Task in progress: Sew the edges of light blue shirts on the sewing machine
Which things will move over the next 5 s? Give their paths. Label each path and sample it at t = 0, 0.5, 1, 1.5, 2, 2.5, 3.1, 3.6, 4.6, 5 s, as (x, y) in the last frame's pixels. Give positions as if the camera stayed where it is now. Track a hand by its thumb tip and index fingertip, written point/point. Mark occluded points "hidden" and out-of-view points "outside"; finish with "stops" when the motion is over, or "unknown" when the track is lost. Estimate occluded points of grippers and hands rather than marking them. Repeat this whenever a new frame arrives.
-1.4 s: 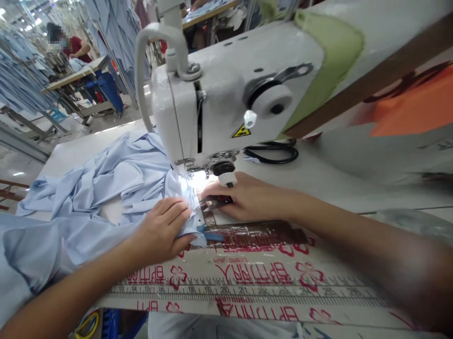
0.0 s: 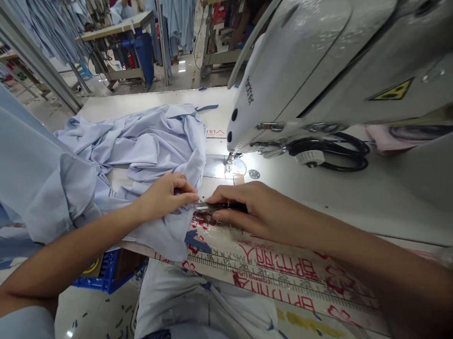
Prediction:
light blue shirt: (152, 160) (149, 158) (149, 157) (147, 170) (146, 189) (133, 199) (119, 172) (133, 166) (119, 165) (121, 160)
small thread snips: (218, 206) (215, 202) (228, 213) (200, 211) (186, 236) (172, 262) (175, 203) (189, 178) (167, 185) (166, 185)
left hand: (197, 196)/(196, 201) (196, 193)/(194, 198) (187, 198)/(192, 191) (176, 227)/(172, 224) (145, 276)/(147, 279) (140, 266)/(150, 281) (147, 209)/(150, 210) (154, 191)/(154, 198) (144, 185)/(146, 186) (148, 188)/(150, 188)
right hand: (213, 210)/(208, 210) (206, 206)/(204, 206) (213, 222)/(210, 212) (208, 222)/(191, 219) (179, 256)/(171, 257) (178, 258)/(169, 263) (156, 206)/(151, 206) (174, 184)/(162, 183) (163, 195)/(163, 183) (160, 195)/(165, 189)

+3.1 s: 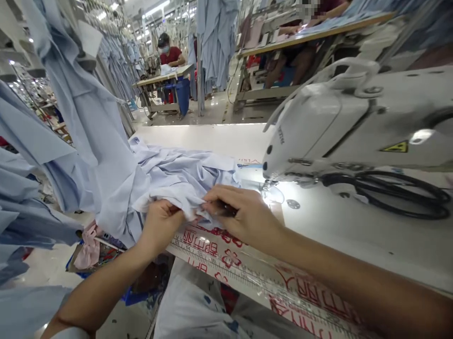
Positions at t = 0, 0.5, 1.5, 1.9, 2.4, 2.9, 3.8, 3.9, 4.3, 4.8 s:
light blue shirt: (180, 179) (190, 176) (184, 174) (186, 171) (186, 172) (192, 175) (188, 172) stops
small thread snips: (224, 208) (235, 192) (218, 193) (216, 194) (236, 193) (266, 196) (226, 197) (227, 197) (229, 194) (246, 192)
left hand: (198, 210)/(199, 212) (206, 197)/(202, 204) (202, 190)/(200, 192) (205, 192)/(204, 193) (207, 195)/(204, 197) (211, 197)/(206, 201) (207, 197)/(206, 197) (207, 198)/(206, 198) stops
right hand: (207, 208)/(204, 208) (221, 195)/(210, 193) (214, 200)/(213, 192) (213, 199)/(214, 198) (216, 198)/(219, 192) (224, 200)/(250, 208) (216, 202)/(220, 207) (216, 202)/(219, 208) (221, 194)/(222, 202) (224, 191)/(228, 197)

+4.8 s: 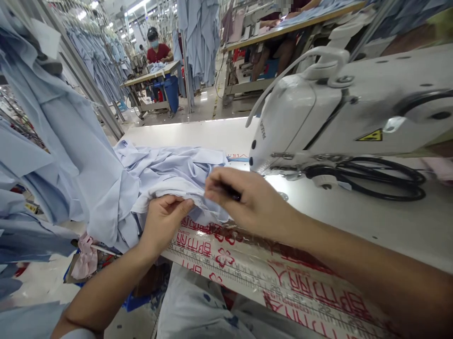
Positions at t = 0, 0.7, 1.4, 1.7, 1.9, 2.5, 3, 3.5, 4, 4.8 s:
small thread snips: (230, 192) (220, 200) (226, 195) (235, 185) (230, 227) (205, 198) (218, 195) (245, 178) (235, 191) (230, 192)
left hand: (195, 201)/(194, 203) (196, 202)/(195, 205) (195, 201)/(195, 205) (192, 199)/(191, 202) (188, 197)/(187, 200) (187, 198)/(184, 199) (190, 199)/(188, 202) (191, 199)/(193, 201) (191, 199)/(193, 199) (192, 200)/(191, 203)
right hand: (209, 192)/(213, 198) (209, 196)/(205, 199) (208, 195)/(207, 197) (212, 195)/(218, 202) (205, 241)/(224, 232) (199, 204)/(198, 204) (200, 203)/(201, 199) (214, 181)/(222, 193) (209, 188)/(214, 195) (208, 189)/(212, 195)

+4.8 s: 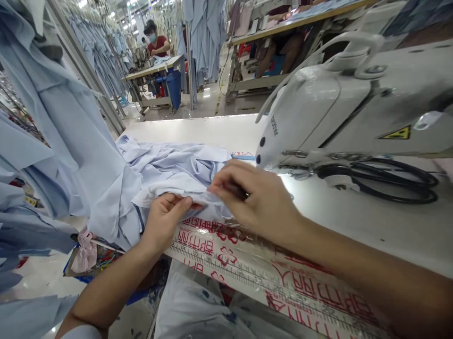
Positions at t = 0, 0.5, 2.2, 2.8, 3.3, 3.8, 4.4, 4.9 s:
light blue shirt: (177, 172) (176, 173) (146, 181) (150, 198) (147, 207) (149, 188) (170, 191) (174, 186)
small thread snips: (237, 190) (218, 205) (217, 186) (221, 186) (241, 199) (220, 168) (340, 227) outside
left hand: (196, 197)/(195, 200) (185, 194)/(185, 204) unknown
right hand: (214, 187)/(218, 193) (203, 206)/(205, 205) (210, 187)/(210, 186) (203, 200)/(208, 201) (221, 213)/(227, 208) (215, 180)/(215, 175) (335, 227)/(331, 232) outside

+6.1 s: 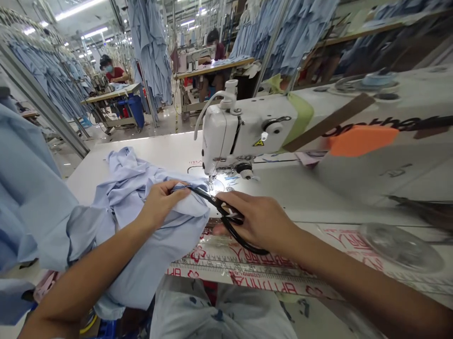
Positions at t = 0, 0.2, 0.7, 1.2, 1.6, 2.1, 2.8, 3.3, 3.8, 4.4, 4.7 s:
light blue shirt: (145, 226) (148, 227) (154, 232) (155, 227) (155, 226) (154, 225) (155, 228) (152, 205) (147, 209) (142, 206) (139, 210)
large black scissors: (228, 215) (246, 213) (253, 196) (261, 211) (266, 204) (259, 207) (249, 214) (285, 235) (246, 240) (205, 246) (204, 242)
left hand: (192, 191)/(190, 190) (197, 193)/(198, 192) (211, 196)/(204, 186) (234, 198)/(233, 200) (240, 207)/(232, 207) (230, 199)/(234, 196) (221, 189)/(222, 192) (156, 128)/(159, 125) (165, 315)/(170, 309) (145, 255)/(143, 244) (146, 251)/(147, 243)
right hand: (218, 222)/(216, 203) (227, 215)/(228, 201) (239, 202)/(242, 186) (249, 219)/(253, 198) (251, 206)/(258, 190) (247, 216)/(253, 193) (242, 217)/(242, 197) (259, 237)/(251, 211) unknown

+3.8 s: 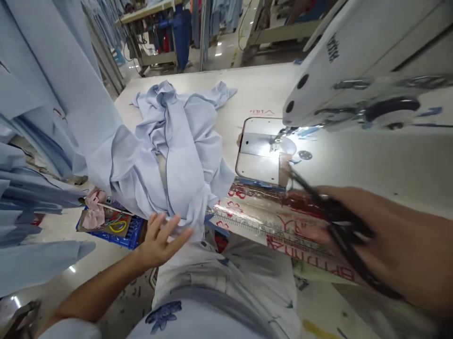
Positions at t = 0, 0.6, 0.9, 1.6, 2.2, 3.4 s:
large black scissors: (318, 207) (248, 204) (248, 199) (250, 161) (235, 181) (326, 198)
left hand: (184, 241)/(191, 238) (186, 186)/(179, 179) (189, 182)/(185, 179) (172, 161)/(176, 163) (184, 162)/(185, 166) (177, 150)/(175, 156)

